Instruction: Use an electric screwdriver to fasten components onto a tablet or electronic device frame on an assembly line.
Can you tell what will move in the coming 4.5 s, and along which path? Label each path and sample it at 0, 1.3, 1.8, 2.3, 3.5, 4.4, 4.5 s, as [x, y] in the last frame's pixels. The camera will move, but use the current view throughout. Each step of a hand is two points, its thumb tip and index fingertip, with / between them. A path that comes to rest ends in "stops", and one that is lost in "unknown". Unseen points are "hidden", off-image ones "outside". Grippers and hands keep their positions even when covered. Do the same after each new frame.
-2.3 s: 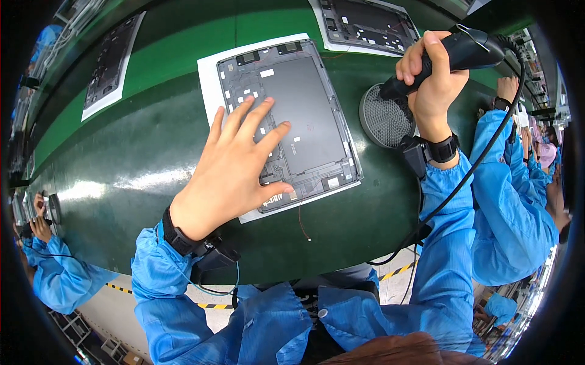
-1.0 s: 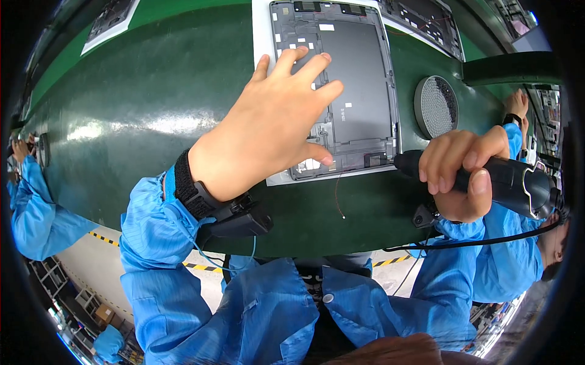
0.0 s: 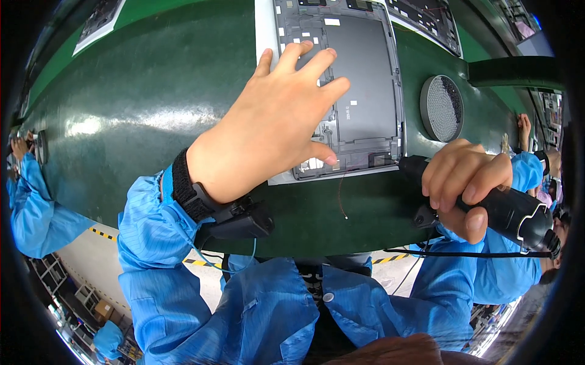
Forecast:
black electric screwdriver: [480, 199] [409, 148] [343, 128] [410, 160] [403, 155] [398, 189] [404, 195]
gray tablet frame on white sheet: [336, 87] [347, 82] [288, 51] [272, 23] [267, 11] [213, 37] [182, 5]
left hand: [320, 148]/[340, 86] [306, 105]/[271, 46] [251, 62]/[240, 52] [260, 25]/[257, 18] [222, 21]/[219, 21] [158, 60]/[166, 54] [130, 30]/[139, 25]
right hand: [460, 230]/[476, 192] [394, 173]/[408, 144] [345, 154]/[354, 128] [411, 159]/[406, 143] [386, 160]/[388, 156] [379, 200]/[389, 188] [381, 203]/[388, 187]

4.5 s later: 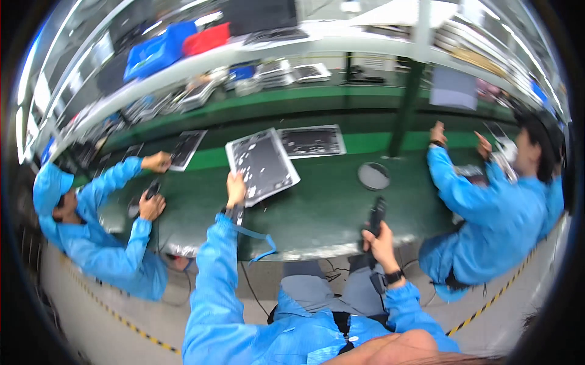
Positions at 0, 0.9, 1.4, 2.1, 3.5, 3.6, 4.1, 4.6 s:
black electric screwdriver: [376, 224] [383, 234] [382, 241] [387, 228] [372, 207] stops
gray tablet frame on white sheet: [262, 165] [226, 147] stops
gray tablet frame on white sheet: [311, 141] [311, 141] [306, 143] [303, 149] [300, 171] [304, 176] [311, 198] [303, 192]
left hand: [239, 170]/[240, 170] [283, 150]/[273, 157] [267, 150]/[264, 152] [259, 166]/[261, 167] [264, 159]/[261, 159] [272, 158]/[269, 157] [265, 169]/[263, 168] [257, 182]/[256, 182]
right hand: [364, 231]/[367, 225] [371, 241]/[374, 235] [368, 248]/[371, 240] [374, 234]/[377, 228] [363, 207]/[365, 212] stops

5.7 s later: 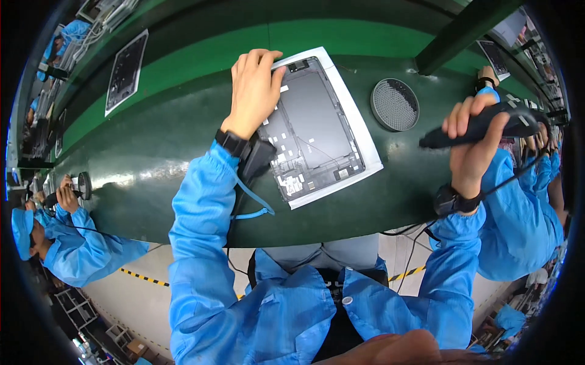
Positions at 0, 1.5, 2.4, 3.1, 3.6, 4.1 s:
black electric screwdriver: [477, 126] [431, 66] [381, 124] [369, 138] [373, 136] [443, 75]
gray tablet frame on white sheet: [311, 128] [315, 108] stops
left hand: [283, 70]/[280, 56] [314, 171]/[317, 121] [320, 162]/[318, 114] unknown
right hand: [509, 116]/[474, 108] [428, 49]/[419, 51] [395, 126]/[386, 114] [375, 152]/[374, 127] [362, 152]/[364, 129] [457, 54]/[440, 52]

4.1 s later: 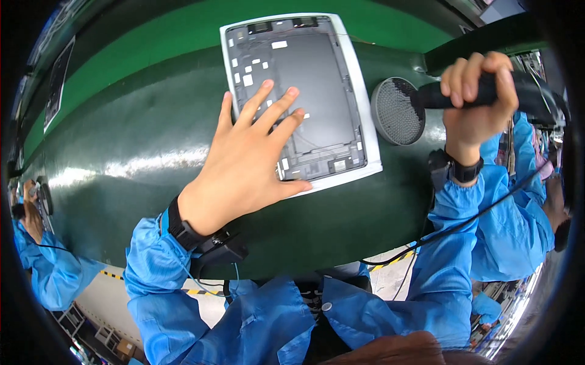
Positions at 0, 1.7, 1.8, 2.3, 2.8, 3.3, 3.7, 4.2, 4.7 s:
black electric screwdriver: [484, 92] [437, 175] [435, 175] [431, 181] [438, 173] [432, 154] [348, 175] [346, 163] [391, 184]
gray tablet frame on white sheet: [297, 100] [299, 106] [298, 107] [294, 103] [290, 98] [290, 95] [294, 95] [276, 99] [258, 105]
left hand: [300, 181]/[300, 117] [299, 179]/[302, 118] [299, 178]/[302, 118] [300, 176]/[297, 114] [293, 176]/[296, 110] [293, 153]/[282, 89] [252, 111]/[229, 86] [239, 88]/[228, 82] [212, 104]/[210, 89]
right hand: [506, 74]/[487, 64] [454, 202]/[443, 155] [452, 201]/[441, 155] [428, 215]/[429, 164] [417, 188]/[419, 146] [400, 166]/[401, 138] [350, 194]/[359, 162] [347, 195]/[355, 165] [373, 198]/[373, 174]

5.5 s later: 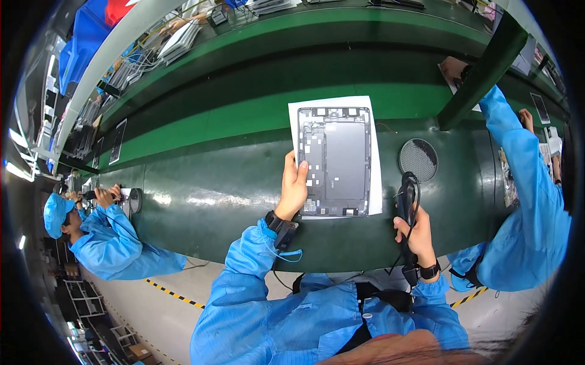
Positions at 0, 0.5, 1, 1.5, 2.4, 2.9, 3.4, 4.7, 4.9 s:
black electric screwdriver: [407, 214] [407, 213] [407, 210] [405, 207] [410, 222] [409, 236] [423, 230] [432, 232] [431, 233]
gray tablet frame on white sheet: [335, 161] [337, 166] [336, 166] [320, 93] [335, 147] [336, 170] [322, 128] [287, 91] [287, 91]
gray tablet frame on white sheet: [463, 86] [463, 86] [463, 86] [463, 86] [463, 86] [463, 86] [463, 86] [442, 85] [440, 93]
left hand: [305, 162]/[303, 151] [306, 164]/[304, 154] [307, 164]/[304, 154] [294, 90]/[290, 88] [295, 156]/[287, 139] [297, 194]/[279, 167] [292, 140]/[282, 125] [413, 97]/[405, 93] [405, 96]/[392, 85]
right hand: [395, 220]/[398, 209] [396, 218]/[400, 209] [397, 215]/[399, 207] [395, 212]/[398, 206] [396, 220]/[397, 209] [390, 229]/[392, 224] [429, 213]/[419, 216] [423, 229]/[422, 225] [423, 229]/[422, 225]

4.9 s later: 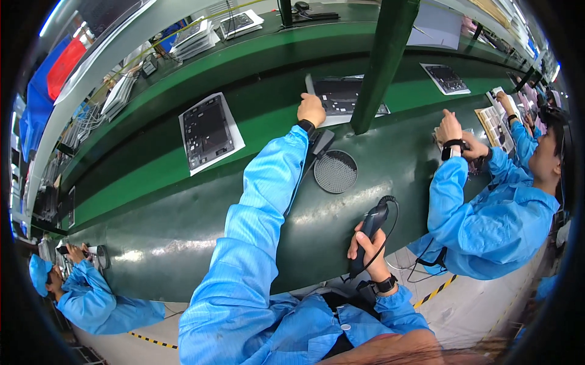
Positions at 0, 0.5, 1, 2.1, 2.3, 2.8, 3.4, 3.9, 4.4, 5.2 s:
black electric screwdriver: [368, 234] [371, 234] [381, 161] [334, 146] [330, 143] [321, 147] [321, 142] [324, 143] [316, 193] [315, 210]
gray tablet frame on white sheet: [346, 98] [283, 129] [251, 217] [244, 206] [233, 212] [238, 201] [249, 191] [254, 194] stops
left hand: [320, 110]/[305, 103] [257, 132]/[255, 132] [214, 188]/[221, 181] [268, 204]/[256, 171] [257, 186]/[246, 165] [265, 226]/[254, 190] [267, 233]/[246, 188] [269, 239]/[263, 197] [276, 235]/[272, 194] [281, 229]/[275, 192]
right hand: [357, 233]/[357, 229] [368, 226]/[363, 227] [380, 155]/[365, 155] [334, 127]/[323, 133] [337, 121]/[324, 127] [317, 134]/[311, 137] [308, 136]/[307, 142] [312, 138]/[311, 142] [327, 198]/[315, 186] [321, 238]/[309, 208]

